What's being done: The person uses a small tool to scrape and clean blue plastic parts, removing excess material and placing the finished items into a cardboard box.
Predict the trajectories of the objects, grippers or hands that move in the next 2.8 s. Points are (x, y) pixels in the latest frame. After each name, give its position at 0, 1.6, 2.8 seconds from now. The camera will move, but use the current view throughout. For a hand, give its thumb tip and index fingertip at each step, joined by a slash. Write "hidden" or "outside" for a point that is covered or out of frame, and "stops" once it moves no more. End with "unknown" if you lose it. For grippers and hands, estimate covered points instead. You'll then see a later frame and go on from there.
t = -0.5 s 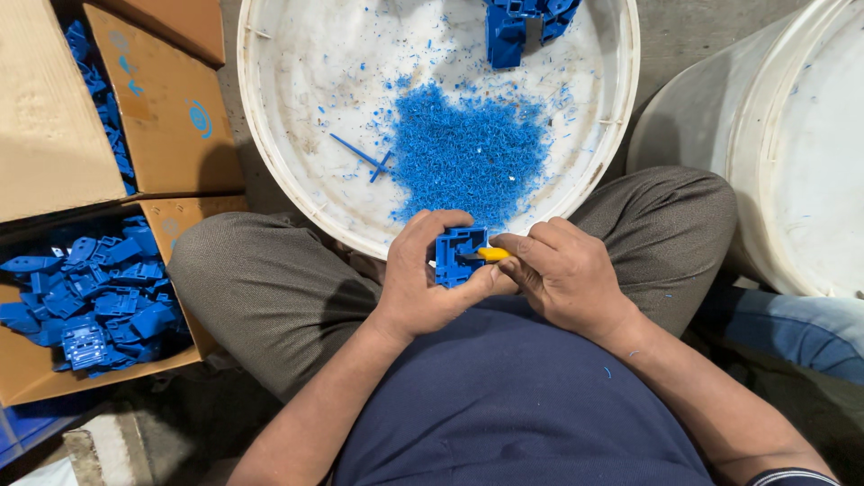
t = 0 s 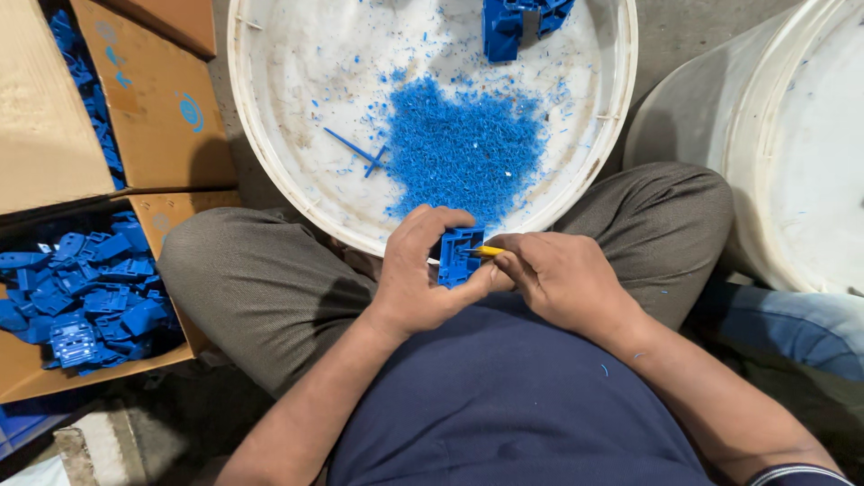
blue plastic housing part: (459, 257) (460, 254) (420, 234)
yellow utility knife: (489, 251) (486, 260) (548, 167)
left hand: (494, 271)/(471, 226) (487, 284)/(480, 230) (427, 259)/(413, 223)
right hand: (496, 259)/(491, 244) (500, 277)/(497, 244) (511, 187)/(515, 170)

